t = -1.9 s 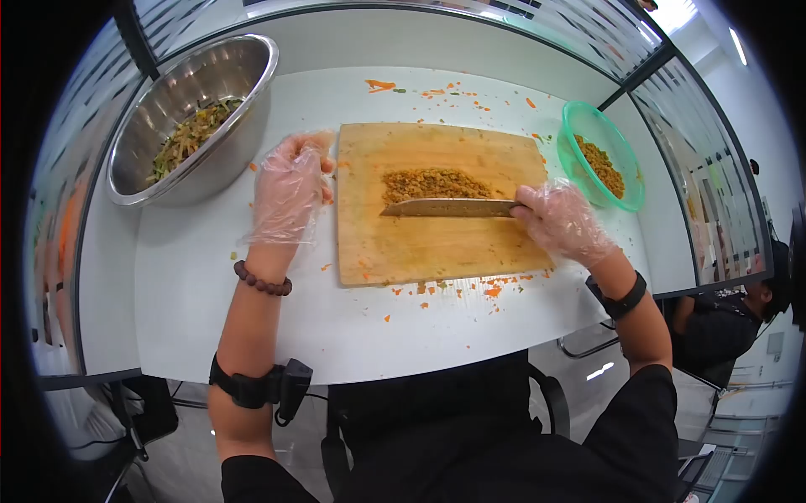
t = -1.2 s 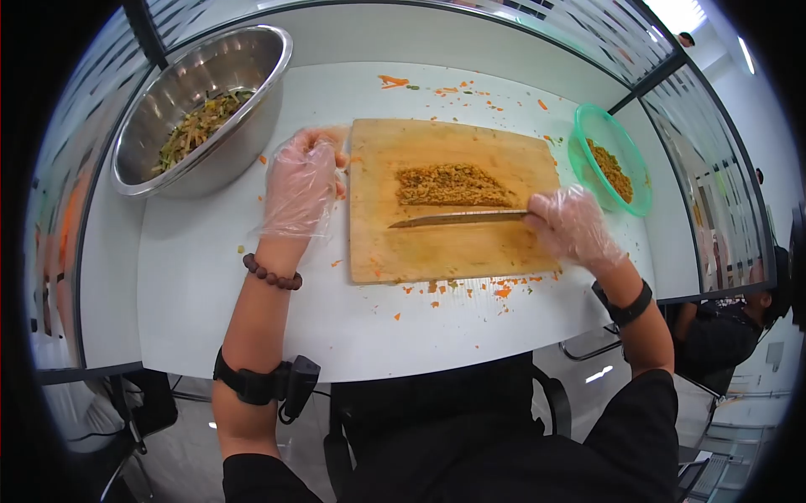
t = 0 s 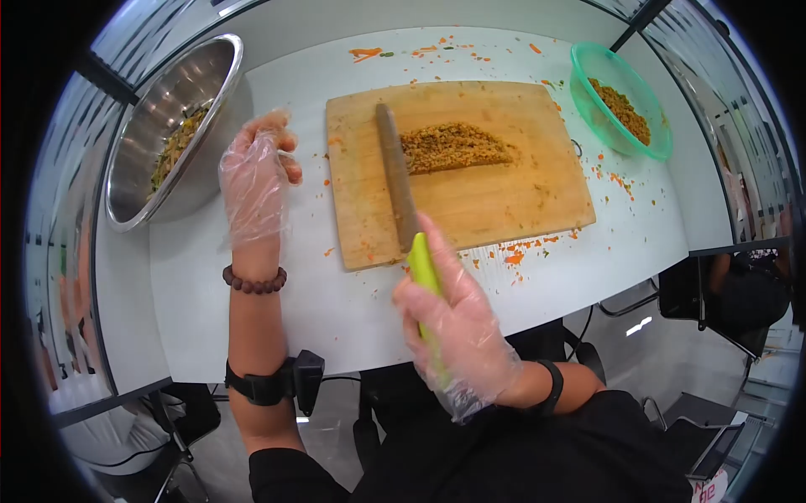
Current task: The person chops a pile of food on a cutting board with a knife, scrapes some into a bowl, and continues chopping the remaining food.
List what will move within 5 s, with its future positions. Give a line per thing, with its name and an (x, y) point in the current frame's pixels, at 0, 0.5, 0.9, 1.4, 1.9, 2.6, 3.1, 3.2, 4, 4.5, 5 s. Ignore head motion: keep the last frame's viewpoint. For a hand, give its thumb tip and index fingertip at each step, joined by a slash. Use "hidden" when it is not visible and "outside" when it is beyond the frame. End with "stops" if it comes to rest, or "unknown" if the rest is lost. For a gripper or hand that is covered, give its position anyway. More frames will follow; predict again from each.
kitchen knife with green handle: (408, 216) (436, 214) (564, 198) (513, 198) (502, 219) (477, 176) (482, 108) (500, 78) (479, 195) (455, 206) (490, 165)
pile of minced vegetables: (453, 147) (456, 146) (450, 149) (449, 151) (443, 155) (436, 151) stops
left hand: (271, 123)/(285, 122) (279, 132)/(290, 121) (280, 128)/(292, 122) (286, 130)/(297, 124) (278, 126)/(291, 122) (278, 128)/(296, 127) (284, 126)/(299, 127) (284, 127)/(300, 128) stops
right hand: (404, 296)/(417, 228) (442, 303)/(449, 229) (553, 254)/(571, 205) (516, 265)/(524, 204) (551, 276)/(529, 225) (533, 164)/(512, 144) (541, 138)/(524, 115) (549, 131)/(533, 117) (509, 215)/(504, 221) (475, 238)/(469, 239) (519, 217)/(519, 205)

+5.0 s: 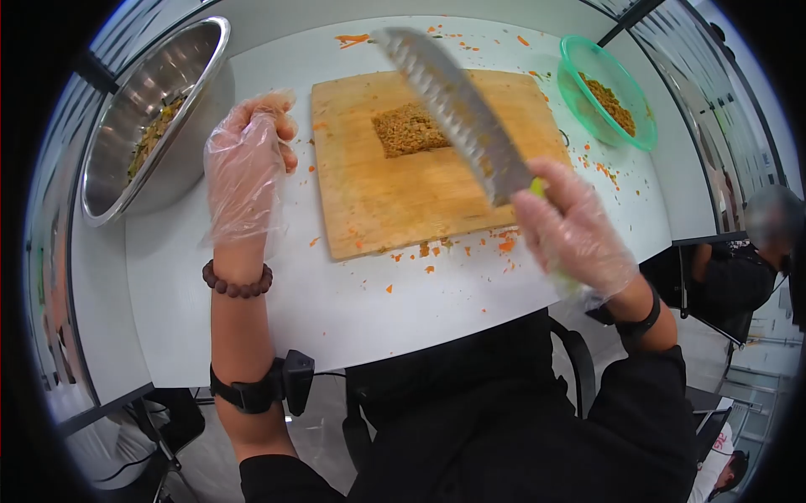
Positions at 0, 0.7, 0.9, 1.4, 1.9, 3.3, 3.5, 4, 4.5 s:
kitchen knife with green handle: (485, 145) (475, 131) (467, 128) (454, 156) (445, 159) (482, 125) (492, 121) (509, 147) (525, 135)
right hand: (515, 196)/(513, 185) (504, 164)/(512, 158) (499, 166)/(508, 160) (493, 185)/(498, 179) (487, 192)/(495, 189) (511, 169)/(520, 166) (519, 168)/(530, 164) (538, 172)/(543, 162) (549, 171)/(553, 161)

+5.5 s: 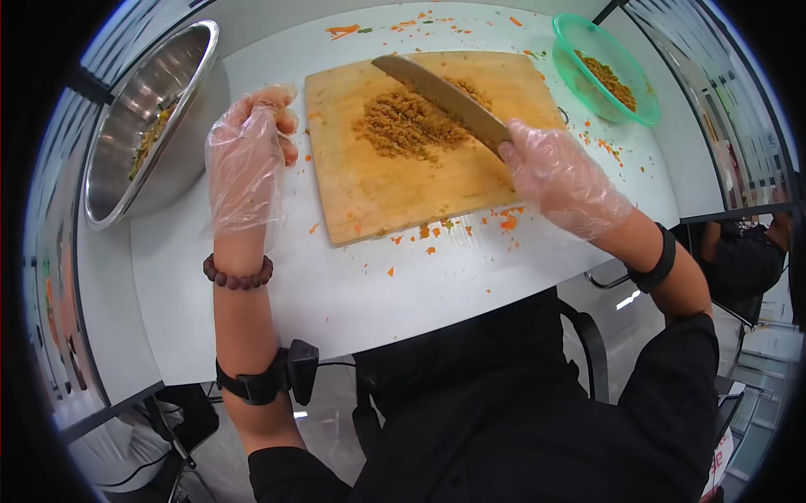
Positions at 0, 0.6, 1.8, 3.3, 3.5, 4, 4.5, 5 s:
kitchen knife with green handle: (470, 116) (448, 132) (518, 72) (486, 96) (492, 98) (487, 109) (493, 121) (494, 119)
left hand: (274, 96)/(292, 100) (275, 97)/(294, 100) (239, 115)/(253, 113) (269, 114)/(282, 116) (268, 110)/(283, 116) (269, 112)/(283, 115) (272, 115)/(285, 115) (297, 116)/(303, 110)
right hand: (507, 152)/(519, 150) (493, 162)/(500, 157) (557, 93)/(553, 89) (550, 142)/(522, 101) (554, 145)/(521, 98) (560, 151)/(517, 95) (565, 159)/(519, 110) (558, 156)/(523, 110)

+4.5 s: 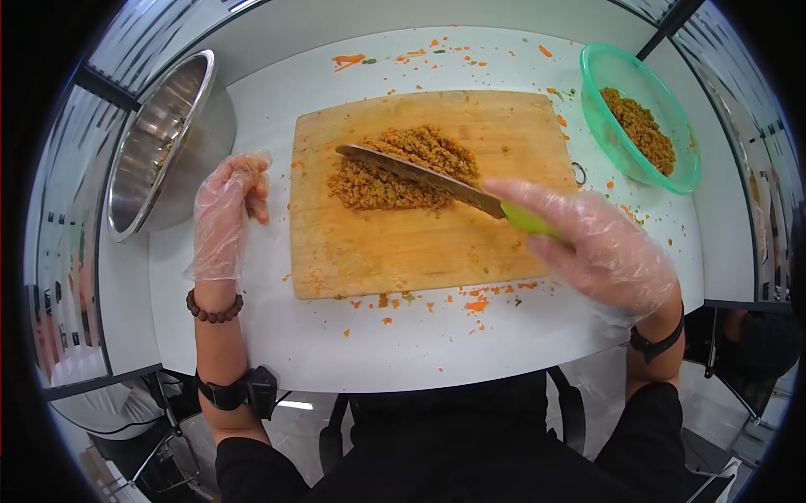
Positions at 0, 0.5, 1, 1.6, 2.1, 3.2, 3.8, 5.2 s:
kitchen knife with green handle: (463, 192) (465, 191) (449, 215) (441, 218) (448, 128) (443, 150) (450, 156) (446, 169)
left hand: (250, 167)/(265, 166) (268, 173)/(283, 160) (282, 180)/(290, 157) (316, 199)/(316, 183) (319, 150)/(310, 139) (336, 163)/(324, 150) (342, 179)/(323, 165) (324, 188)/(310, 179)
right hand: (550, 245)/(498, 180) (542, 240)/(502, 182) (539, 257)/(500, 209) (528, 254)/(495, 211) (535, 132)/(510, 108) (482, 134)/(496, 141) (495, 138)/(509, 151) (494, 153)/(488, 143)

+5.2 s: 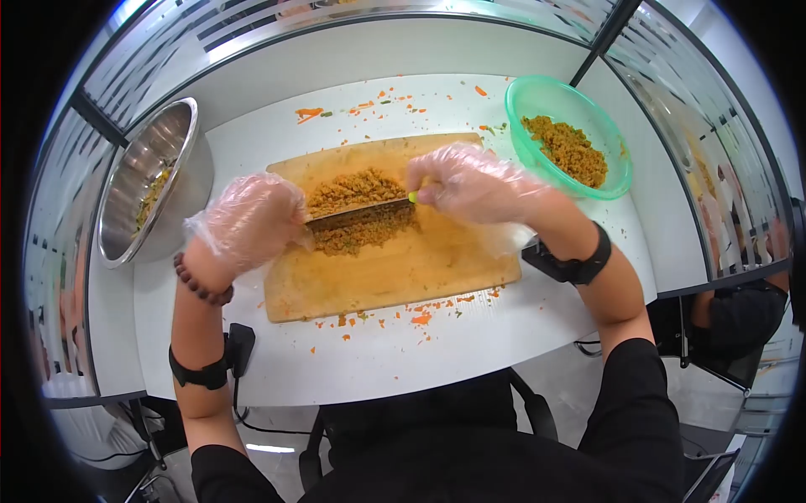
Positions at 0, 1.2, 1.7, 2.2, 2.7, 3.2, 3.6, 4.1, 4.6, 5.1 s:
kitchen knife with green handle: (384, 206) (378, 181) (376, 172) (370, 158) (370, 169) (374, 183) (367, 178) (362, 154) (371, 185) (389, 246)
left hand: (289, 226)/(278, 219) (287, 204)/(278, 200) (290, 201)/(281, 193) (274, 175)/(274, 169) (284, 197)/(281, 187) (281, 201)/(276, 196) (275, 196)/(269, 194) (275, 176)/(273, 171) (280, 213)/(279, 201) (289, 269)/(286, 256)
right hand: (422, 189)/(418, 182) (422, 173)/(426, 168) (421, 171)/(423, 162) (439, 154)/(421, 139) (446, 160)/(424, 146) (451, 169)/(418, 153) (448, 169)/(409, 155) (436, 154)/(410, 137) (446, 169)/(424, 154) (470, 217)/(450, 204)

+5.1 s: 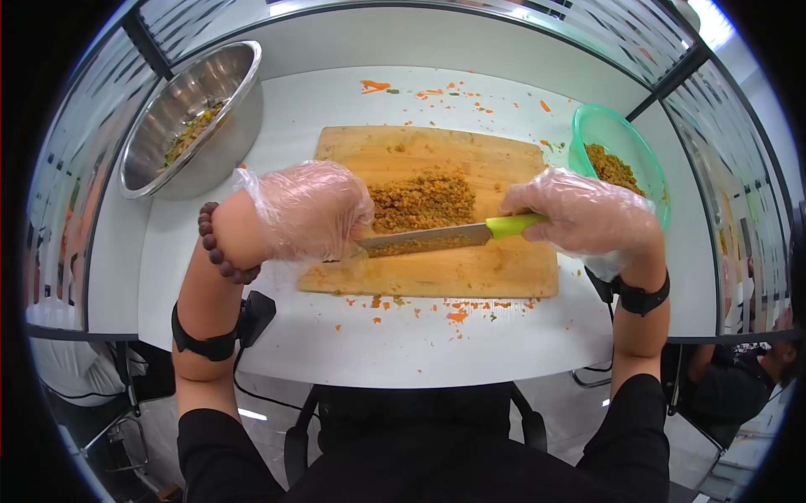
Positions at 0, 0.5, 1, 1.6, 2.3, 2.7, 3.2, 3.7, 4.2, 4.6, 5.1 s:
kitchen knife with green handle: (448, 236) (445, 189) (443, 188) (451, 193) (446, 207) (446, 150) (442, 178) (455, 170) (451, 165) (443, 191) (455, 203)
left hand: (336, 237)/(336, 223) (331, 197)/(327, 184) (340, 183)/(336, 174) (343, 194)/(341, 181) (338, 211)/(336, 196) (323, 100)/(332, 79) (274, 38)/(289, 25) (288, 38)/(308, 38) (279, 47)/(301, 47) (286, 41)/(304, 41) (326, 147)/(351, 71)
right hand: (531, 226)/(514, 209) (520, 186)/(508, 169) (515, 187)/(487, 170) (523, 192)/(492, 176) (509, 202)/(482, 186) (507, 179)/(479, 142) (491, 192)/(463, 163) (502, 200)/(472, 156) (493, 199)/(460, 136) (487, 221)/(449, 166) (494, 235)/(459, 171)

